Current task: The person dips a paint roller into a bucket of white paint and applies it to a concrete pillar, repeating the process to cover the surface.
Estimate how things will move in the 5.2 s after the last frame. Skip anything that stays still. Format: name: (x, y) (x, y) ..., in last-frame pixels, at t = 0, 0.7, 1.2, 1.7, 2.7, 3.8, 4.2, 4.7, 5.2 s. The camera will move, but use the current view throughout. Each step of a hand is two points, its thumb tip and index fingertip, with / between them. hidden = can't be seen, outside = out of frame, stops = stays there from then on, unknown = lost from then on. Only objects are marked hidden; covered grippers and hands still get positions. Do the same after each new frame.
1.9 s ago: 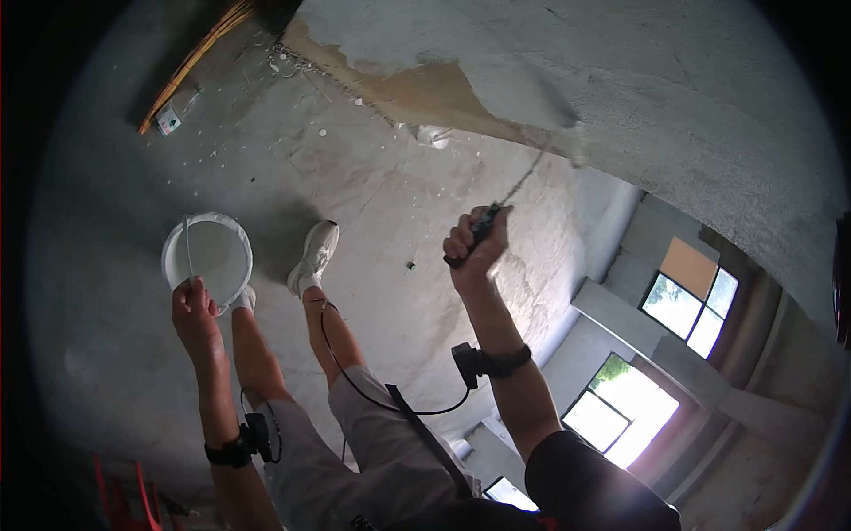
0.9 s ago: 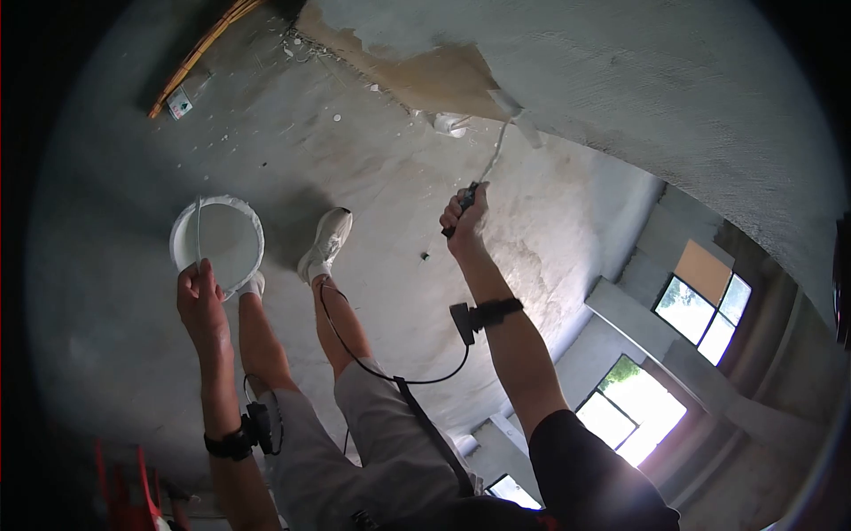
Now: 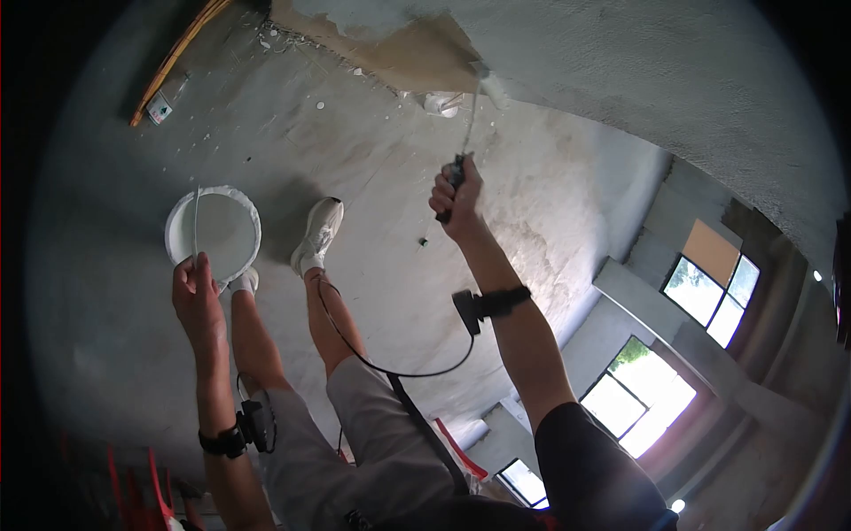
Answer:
white paint bucket: (213, 235) (206, 242) (206, 242) (209, 233) (205, 232) (187, 241) (188, 244) (186, 241) (194, 237)
paint roller with dark handle: (468, 138) (526, 164) (442, 128) (492, 157) (442, 123) (404, 107) (452, 132) (453, 134) (413, 119)
right hand: (473, 153)/(448, 175) (535, 185)/(502, 209) (452, 137)/(428, 161) (496, 173)/(465, 195) (449, 139)/(411, 162) (411, 113)/(387, 136) (461, 146)/(431, 174) (463, 148)/(433, 172) (424, 126)/(399, 150)

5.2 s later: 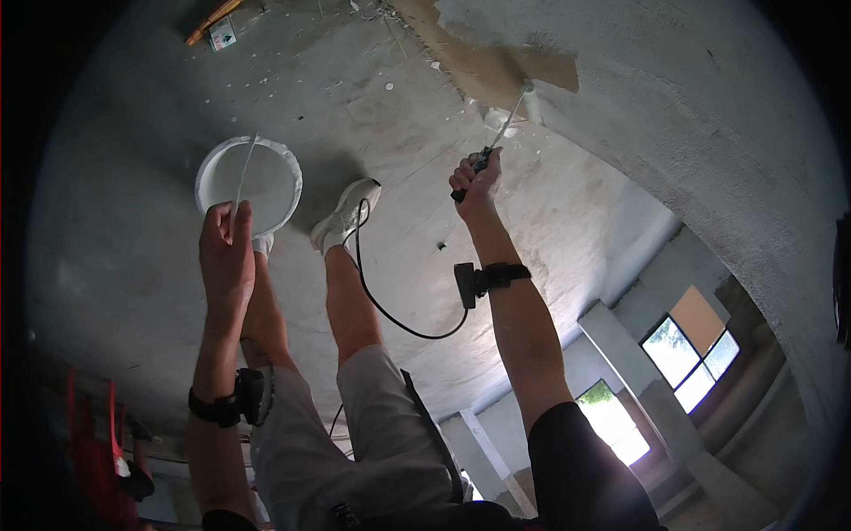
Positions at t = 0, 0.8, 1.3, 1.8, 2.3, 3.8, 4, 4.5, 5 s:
white paint bucket: (249, 187) (252, 192) (240, 198) (240, 197) (250, 196) (242, 188) (231, 182) (233, 186) (240, 183)
paint roller with dark handle: (497, 138) (497, 113) (549, 139) (513, 124) (514, 110) (527, 111) (552, 135) (463, 89) (488, 91)
left hand: (245, 205)/(243, 208) (250, 209)/(248, 216) (245, 213)/(244, 218) (243, 212)/(243, 216) (248, 216)/(247, 221) (239, 202)/(238, 206) (233, 198)/(233, 203) (228, 203)/(228, 205) (235, 202)/(236, 205)
right hand: (504, 148)/(475, 162) (501, 129)/(460, 143) (552, 154)/(514, 164) (518, 138)/(481, 154) (516, 124)/(467, 129) (523, 129)/(476, 132) (555, 154)/(500, 160) (459, 101)/(425, 120) (492, 104)/(445, 118)

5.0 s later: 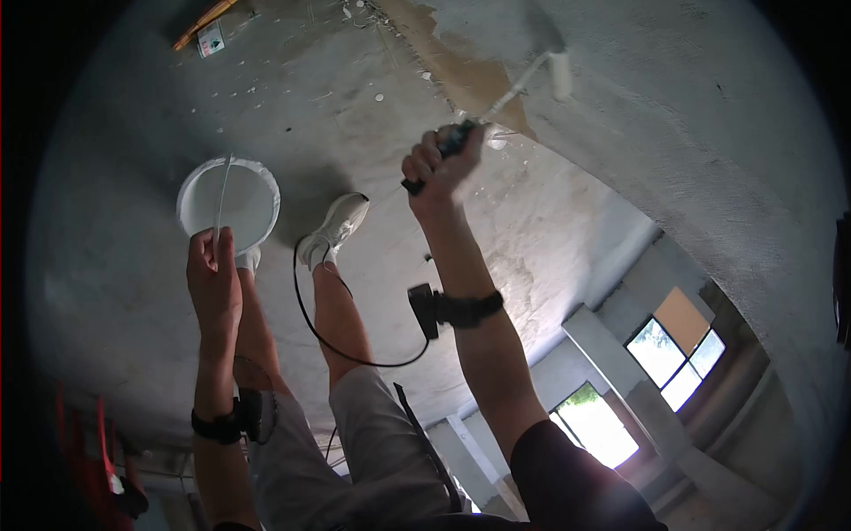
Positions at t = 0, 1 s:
paint roller with dark handle: (492, 113) (454, 108)
right hand: (495, 127)/(446, 141) (457, 117)/(421, 134)

